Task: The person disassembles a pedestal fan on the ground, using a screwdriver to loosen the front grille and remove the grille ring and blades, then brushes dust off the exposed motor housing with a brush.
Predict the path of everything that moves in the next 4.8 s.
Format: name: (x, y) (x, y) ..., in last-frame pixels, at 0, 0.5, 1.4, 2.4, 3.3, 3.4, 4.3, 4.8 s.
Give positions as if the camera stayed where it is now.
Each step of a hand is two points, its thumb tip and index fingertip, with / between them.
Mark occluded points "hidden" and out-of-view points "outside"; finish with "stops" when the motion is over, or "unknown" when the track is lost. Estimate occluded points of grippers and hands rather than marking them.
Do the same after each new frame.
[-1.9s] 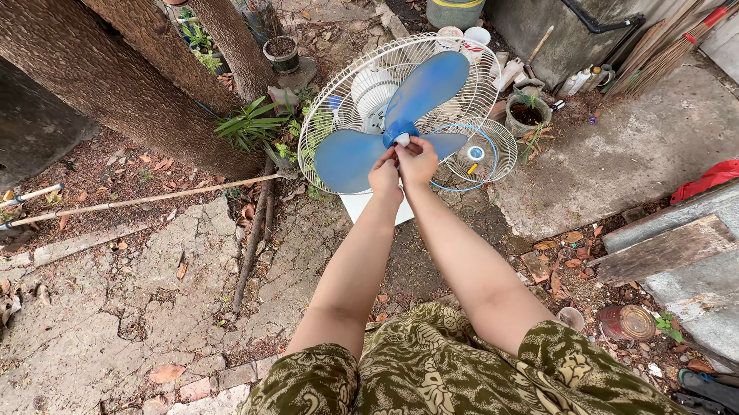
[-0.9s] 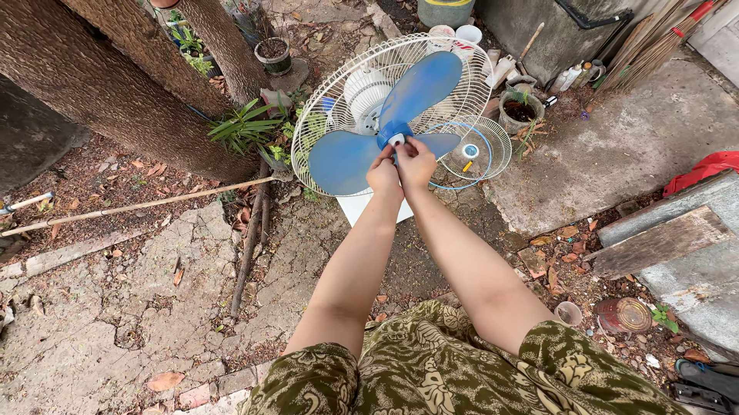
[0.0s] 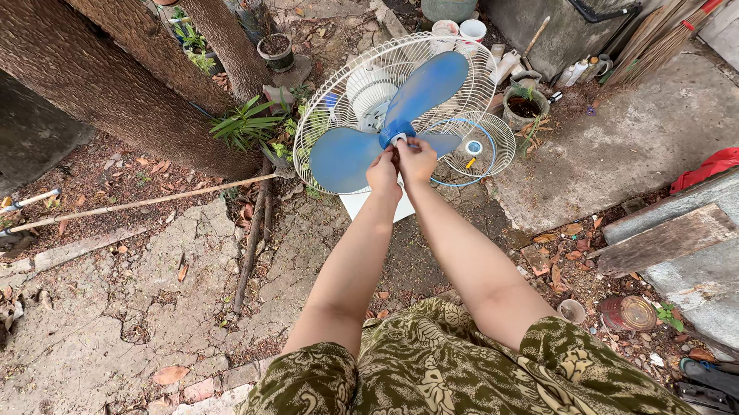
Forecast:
blue three-blade fan propeller: (397, 133) (398, 133) (399, 131) (398, 133) (395, 134) (397, 137) (410, 135) (414, 132)
small white blade cap nut: (400, 139) (400, 139) (401, 139) (399, 141) (397, 142) (400, 144) (409, 147) (383, 160)
left hand: (389, 149)/(392, 143) (393, 147)/(397, 147) (395, 152)/(395, 143) (391, 144)/(395, 146) (390, 145)/(394, 148) (392, 144)/(397, 146) (405, 147)/(403, 153) (395, 156)/(383, 155)
right hand: (399, 138)/(407, 137) (402, 138)/(406, 144) (415, 143)/(410, 133) (402, 134)/(401, 146) (402, 138)/(408, 139) (409, 138)/(412, 142) (414, 153)/(427, 142) (398, 143)/(434, 124)

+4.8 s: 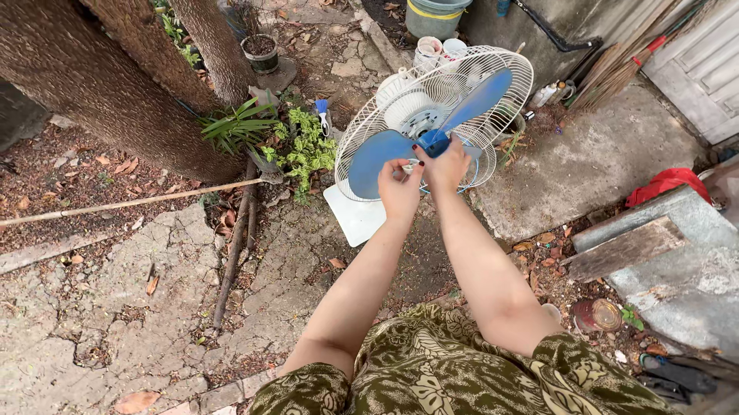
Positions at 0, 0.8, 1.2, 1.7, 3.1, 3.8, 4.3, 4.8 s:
blue three-blade fan propeller: (433, 142) (480, 175) (555, 182) (584, 192) (469, 140) (455, 155) stops
small white blade cap nut: (406, 168) (444, 176) (515, 168) (517, 161) (458, 131) (445, 151) (456, 156) (455, 152)
left hand: (420, 165)/(406, 163) (453, 186)/(440, 166) (517, 184)/(513, 163) (515, 173)/(510, 162) (459, 140)/(451, 137) (445, 161)/(441, 155) (447, 165)/(439, 156) (453, 168)/(442, 159)
right hand: (416, 151)/(451, 135) (461, 186)/(497, 162) (532, 188)/(574, 172) (565, 196)/(597, 183) (466, 147)/(469, 131) (446, 161)/(446, 155) (453, 166)/(456, 161) (488, 166)/(487, 164)

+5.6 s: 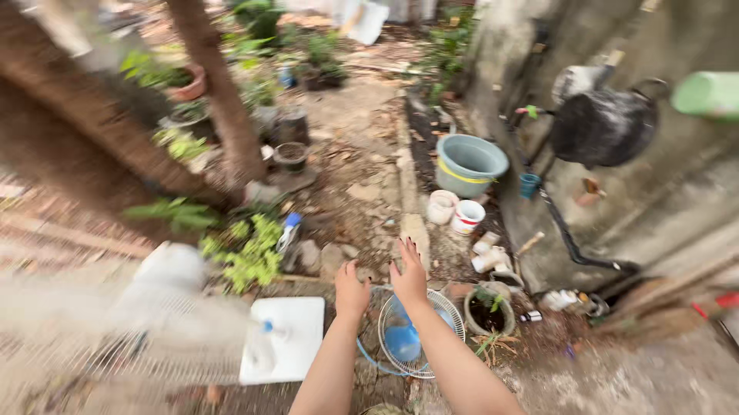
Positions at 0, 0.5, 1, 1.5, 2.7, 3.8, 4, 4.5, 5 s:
large white wire rear grille: (127, 340) (127, 340) (127, 340) (127, 340) (130, 326) (136, 322) stops
left hand: (368, 279)/(356, 260) (322, 392)/(326, 360) (109, 306)/(97, 300) (176, 289)/(175, 292) (87, 270)/(108, 246) (93, 261)/(114, 239) (98, 262)/(118, 240) (95, 265)/(113, 243) (90, 259)/(107, 237)
right hand: (393, 264)/(399, 241) (301, 281)/(305, 264) (192, 328)/(207, 314) (208, 300)/(237, 295) (210, 299)/(233, 305) (200, 304)/(216, 296) (225, 292)/(239, 303) (216, 300)/(236, 304) (199, 304)/(218, 299)

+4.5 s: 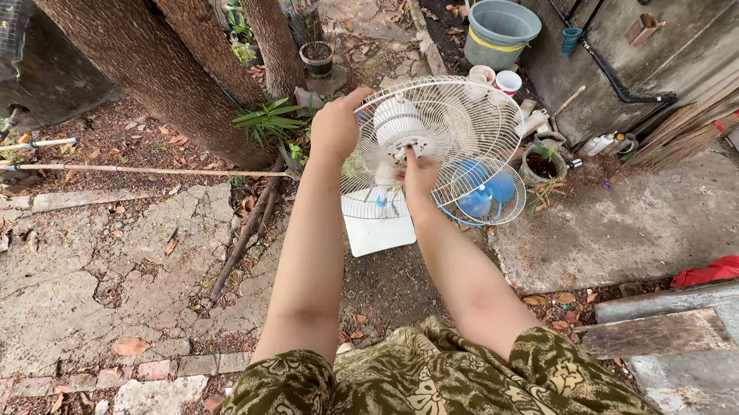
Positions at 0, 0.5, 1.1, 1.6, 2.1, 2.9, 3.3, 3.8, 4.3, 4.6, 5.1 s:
right hand: (409, 148)/(418, 151) (397, 153)/(411, 146) (405, 147)/(414, 145) (406, 142)/(416, 146) (406, 139)/(415, 143) (439, 150)/(422, 151) (438, 155)/(423, 156) (443, 156)/(425, 157) (443, 157)/(427, 157) (442, 161)/(422, 161) (434, 157)/(417, 155)

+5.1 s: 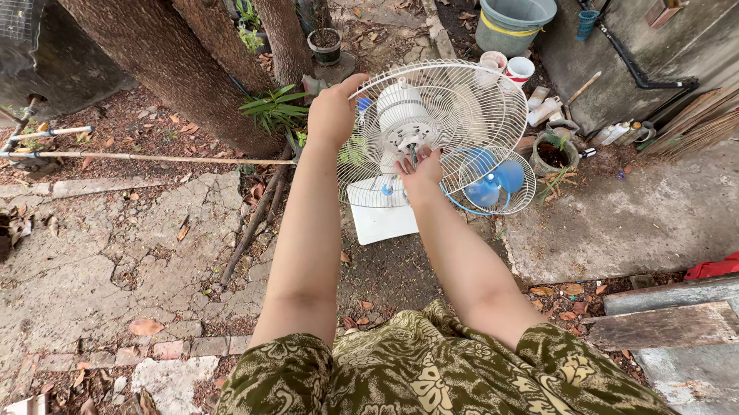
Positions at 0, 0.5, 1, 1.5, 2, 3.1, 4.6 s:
large white wire rear grille: (410, 138) (410, 138) (408, 138) (407, 137) (410, 140) (607, 162) (492, 168)
left hand: (354, 98)/(366, 77) (357, 98)/(368, 77) (350, 101)/(363, 78) (347, 103)/(359, 80) (318, 169)/(317, 154) (480, 154)/(486, 147) (452, 183)/(452, 175)
right hand: (440, 146)/(423, 144) (412, 135)/(416, 137) (430, 187)/(437, 184) (512, 125)/(531, 97) (515, 119)/(524, 117) outside (531, 198)/(532, 195)

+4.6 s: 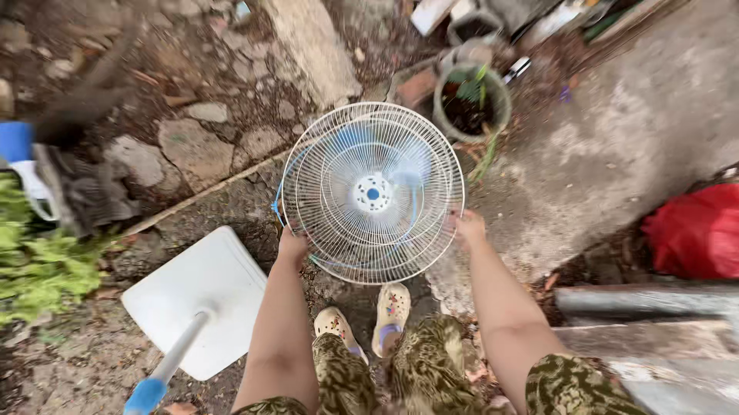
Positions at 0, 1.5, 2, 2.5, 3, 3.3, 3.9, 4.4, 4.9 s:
left hand: (312, 231)/(308, 210) (283, 268)/(247, 257) outside unknown
right hand: (449, 214)/(449, 204) (493, 268)/(505, 243) (171, 402)/(124, 379) unknown

